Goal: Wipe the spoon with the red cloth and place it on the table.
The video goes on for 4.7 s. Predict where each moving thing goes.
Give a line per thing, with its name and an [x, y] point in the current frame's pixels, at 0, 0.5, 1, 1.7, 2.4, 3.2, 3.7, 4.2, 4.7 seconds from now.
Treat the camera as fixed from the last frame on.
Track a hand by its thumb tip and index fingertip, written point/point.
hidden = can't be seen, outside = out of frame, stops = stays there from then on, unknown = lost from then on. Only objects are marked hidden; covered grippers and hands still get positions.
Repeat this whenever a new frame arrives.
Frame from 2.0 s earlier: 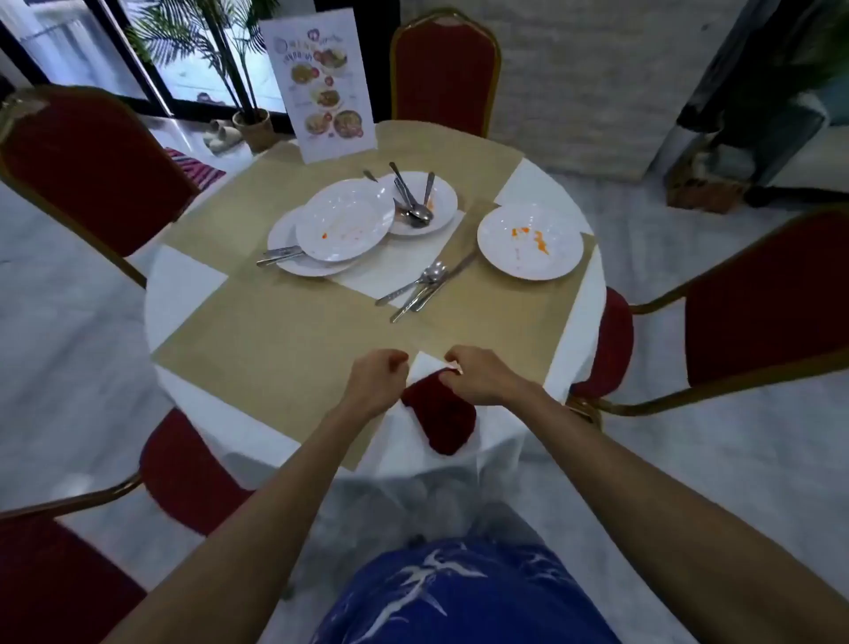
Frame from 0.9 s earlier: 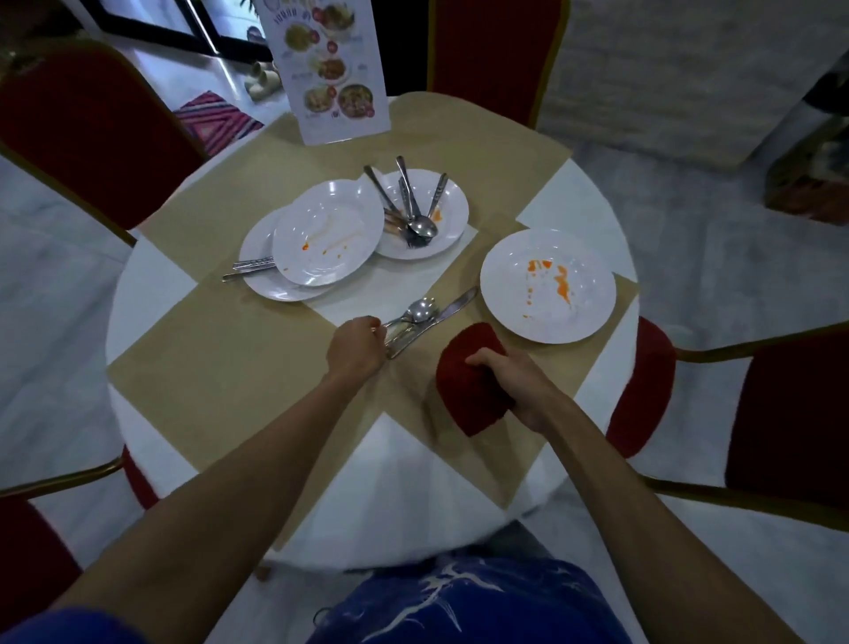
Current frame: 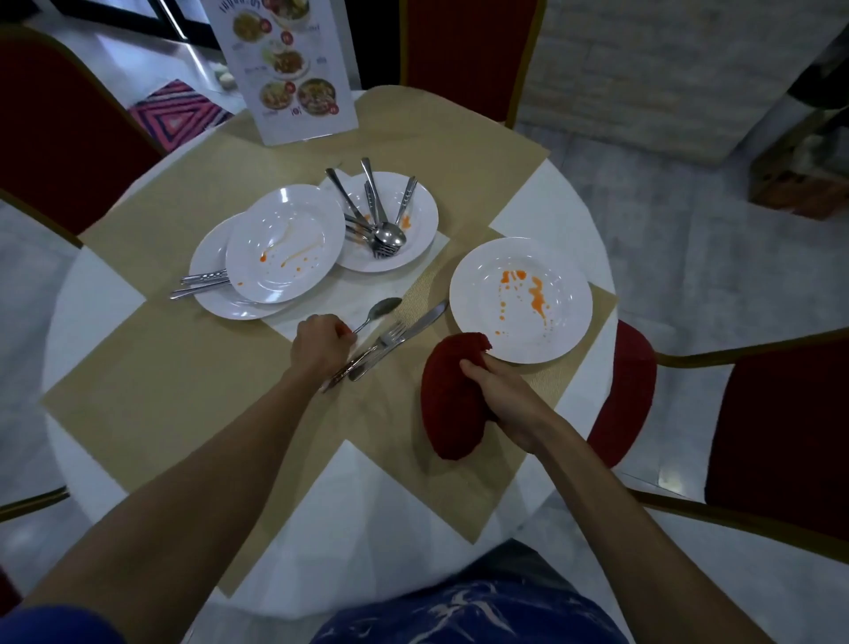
red cloth: [454, 396] [444, 358] [435, 373] [457, 377] [427, 409] [417, 413] [434, 424] [434, 476] [433, 477]
metal spoon: [363, 323] [429, 402] [410, 404] [428, 405] hidden hidden [485, 460] [403, 429] [392, 433]
left hand: [351, 336]/[347, 339] [433, 399]/[434, 405] [404, 409]/[405, 414] [409, 402]/[419, 404] [403, 376]/[418, 380] [398, 398]/[400, 375] [416, 369]/[425, 364] [358, 377]/[358, 376] [349, 381]/[352, 388]
right hand: [463, 360]/[452, 349] [464, 330]/[429, 339] [437, 360]/[429, 350] [464, 364]/[462, 352] [425, 386]/[425, 403] [419, 388]/[408, 401] [430, 392]/[424, 387] [424, 436]/[433, 443] [417, 437]/[427, 444]

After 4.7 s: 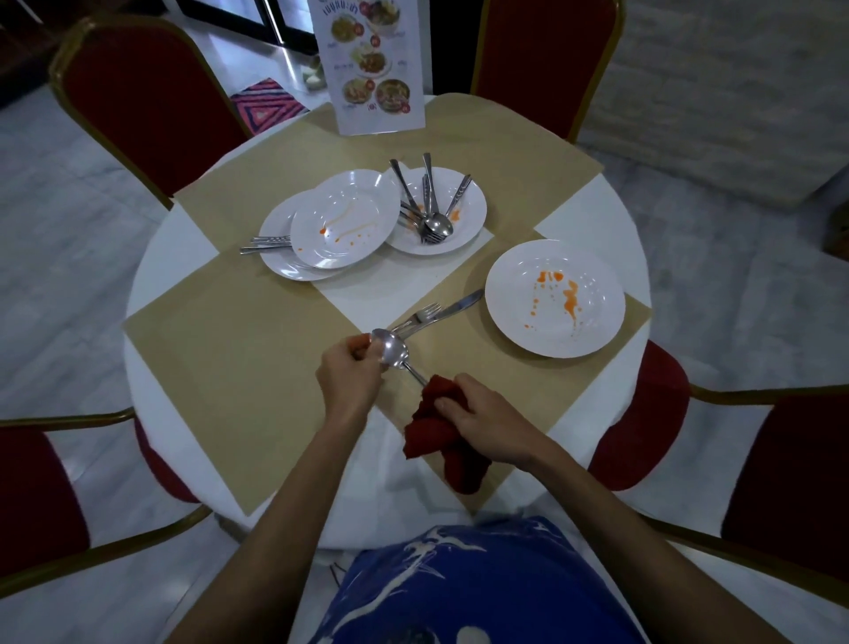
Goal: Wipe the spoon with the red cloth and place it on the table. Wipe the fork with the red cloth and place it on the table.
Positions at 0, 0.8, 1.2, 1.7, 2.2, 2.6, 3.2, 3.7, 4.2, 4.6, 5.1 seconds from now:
red cloth: [444, 433] [549, 407] [523, 410] [521, 407] [499, 370] [514, 337] [521, 358] [490, 330] [452, 348] [503, 318] [499, 313]
metal spoon: [415, 374] [421, 390] [425, 401] [427, 405] [447, 407] stops
metal fork: [405, 324] [405, 324] [405, 324] [405, 324] [405, 324] [396, 311] [394, 313] [464, 314] [458, 333] [498, 353] [492, 352]
left hand: [383, 337]/[385, 343] [431, 401]/[428, 398] [435, 410]/[436, 416] [438, 412]/[439, 423] [399, 361]/[402, 366] [378, 341]/[378, 338] [369, 338]/[365, 339] [463, 360]/[463, 365] [463, 376]/[470, 375] [486, 395]/[489, 406] [471, 369]/[478, 383]
right hand: [436, 395]/[444, 403] [545, 368]/[551, 376] [516, 374]/[523, 380] [515, 371]/[523, 374] [494, 360]/[501, 347] [545, 314]/[527, 309] [527, 361]/[515, 345] [506, 311]/[494, 307] [456, 335]/[445, 350] [502, 287]/[490, 312] [500, 292]/[493, 310]

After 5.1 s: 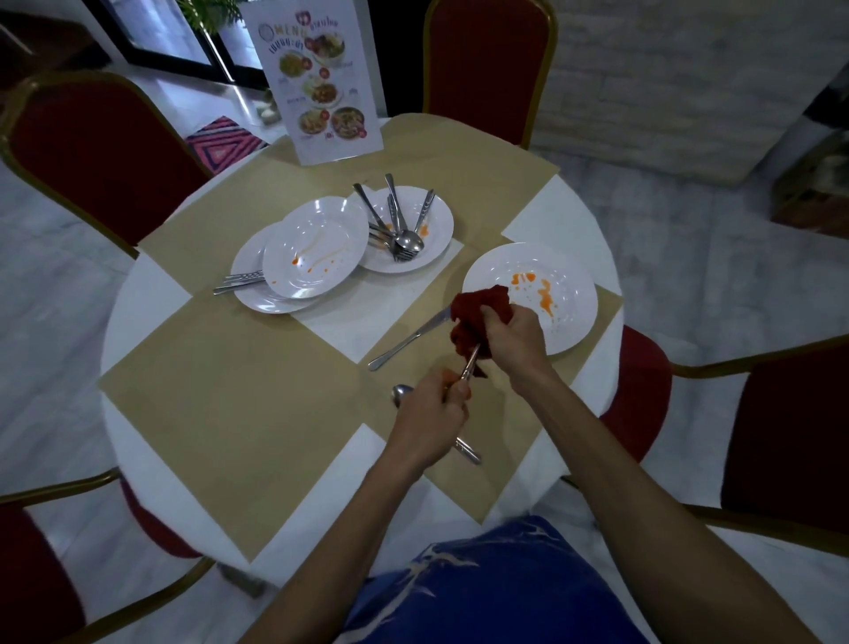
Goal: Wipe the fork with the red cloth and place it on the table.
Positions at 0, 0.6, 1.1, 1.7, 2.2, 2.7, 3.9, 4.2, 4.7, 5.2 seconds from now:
red cloth: [478, 320] [452, 341] [493, 343] [445, 392] [452, 382] [444, 382] [556, 375] [565, 392] [560, 386] [550, 380]
metal fork: [470, 364] [460, 373] [445, 366] [462, 403] [459, 387] [419, 359] [457, 374] [470, 374] [465, 385] [461, 390]
left hand: [458, 379]/[466, 391] [457, 391]/[466, 399] [439, 388]/[449, 401] [439, 351]/[437, 365] [429, 343]/[421, 358] [390, 316]/[390, 334] [458, 371]/[460, 379] [477, 377]/[476, 378] [468, 384]/[466, 394] [465, 391]/[460, 408]
right hand: [475, 300]/[472, 318] [459, 332]/[455, 342] [499, 330]/[490, 334] [443, 378]/[440, 378] [448, 381]/[444, 382] [440, 380]/[434, 375] [559, 366]/[552, 367] [566, 383]/[561, 383] [560, 377]/[555, 378] [550, 371]/[546, 373]

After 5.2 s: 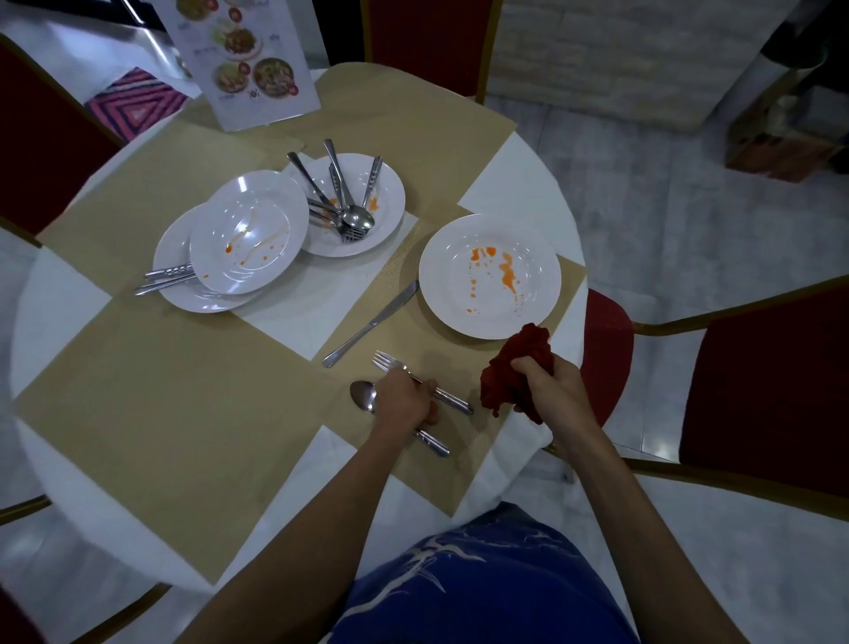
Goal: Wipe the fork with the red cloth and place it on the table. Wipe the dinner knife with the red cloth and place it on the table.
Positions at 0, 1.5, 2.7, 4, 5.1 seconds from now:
red cloth: [515, 370] [499, 344] [484, 310] [418, 351] [422, 362]
metal dinner knife: [371, 323] [370, 319] [365, 359] [409, 380] [416, 361]
left hand: [428, 382]/[424, 400] [362, 327]/[350, 335] [370, 365]/[376, 380] [399, 372]/[416, 396] [379, 325]/[381, 341]
right hand: [514, 361]/[510, 363] [512, 303]/[494, 318] [493, 288]/[482, 294] [419, 335]/[407, 341] [409, 352]/[405, 354]

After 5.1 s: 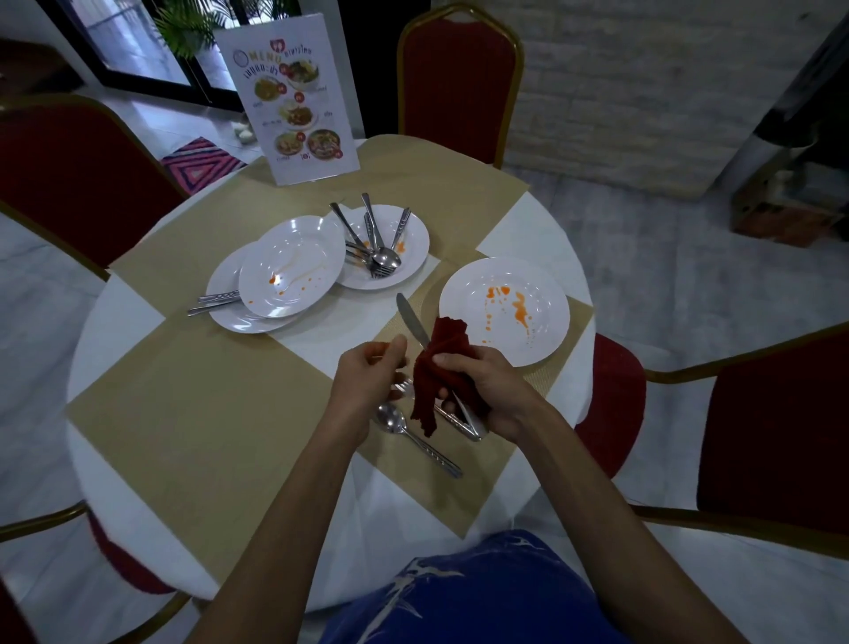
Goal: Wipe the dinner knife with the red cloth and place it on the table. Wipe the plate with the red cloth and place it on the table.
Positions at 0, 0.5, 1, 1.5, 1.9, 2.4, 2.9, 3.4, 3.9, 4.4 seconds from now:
red cloth: [443, 372] [443, 376] [451, 364] [473, 379] [559, 366] [564, 364] [549, 358] [538, 352] [555, 336] [546, 321]
metal dinner knife: [439, 364] [426, 360] [431, 351] [446, 337] [426, 349] [452, 363] [454, 368] [456, 368] [467, 389] [467, 389]
left hand: [406, 337]/[407, 353] [413, 333]/[414, 345] [422, 334]/[419, 351] [441, 333]/[445, 335] [426, 345]/[426, 356] [449, 367]/[453, 373] [455, 364]/[444, 381] [453, 369]/[439, 378] [453, 318]/[450, 336] [454, 308]/[451, 308]
right hand: [432, 362]/[428, 364] [426, 367]/[426, 364] [437, 368]/[447, 357] [460, 357]/[457, 363] [547, 348]/[547, 361] [556, 344]/[555, 352] [543, 338]/[541, 342] [530, 331]/[530, 335] [566, 304]/[547, 322] [570, 304]/[564, 296]

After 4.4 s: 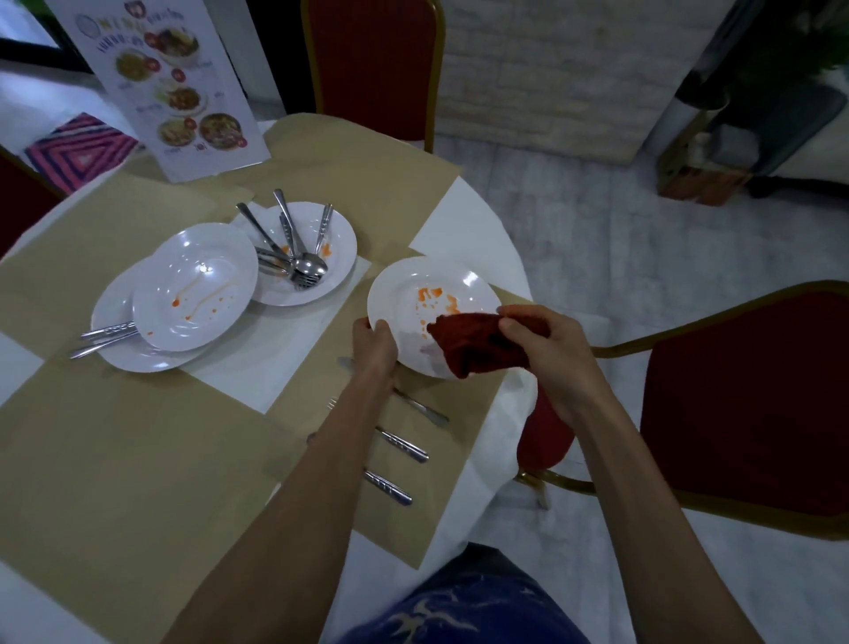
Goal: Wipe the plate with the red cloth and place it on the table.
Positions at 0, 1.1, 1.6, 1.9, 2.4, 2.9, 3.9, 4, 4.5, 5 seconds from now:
red cloth: [480, 341] [346, 426] [188, 427] [204, 411] [193, 460] [91, 496] [189, 492] [118, 534] [117, 486] [237, 380]
white round plate: [435, 316] [308, 415] [272, 440] [272, 445] [258, 474] [228, 432] [169, 474] [209, 466] [208, 488] [167, 495]
left hand: [385, 324]/[383, 321] [192, 413]/[229, 396] [124, 420]/[185, 412] [117, 420]/[189, 412] [99, 442]/[167, 439] [98, 413]/[156, 418] [30, 453]/[93, 441] [64, 453]/[129, 435] [45, 456]/[115, 431] [20, 426]/[82, 417]
right hand: [503, 322]/[496, 313] [368, 424]/[372, 411] [208, 456]/[208, 434] [228, 419]/[226, 401] [193, 461]/[209, 421] [107, 552]/[139, 508] [185, 504]/[220, 472] [96, 558]/[151, 497] [104, 491]/[140, 472] [231, 383]/[237, 354]

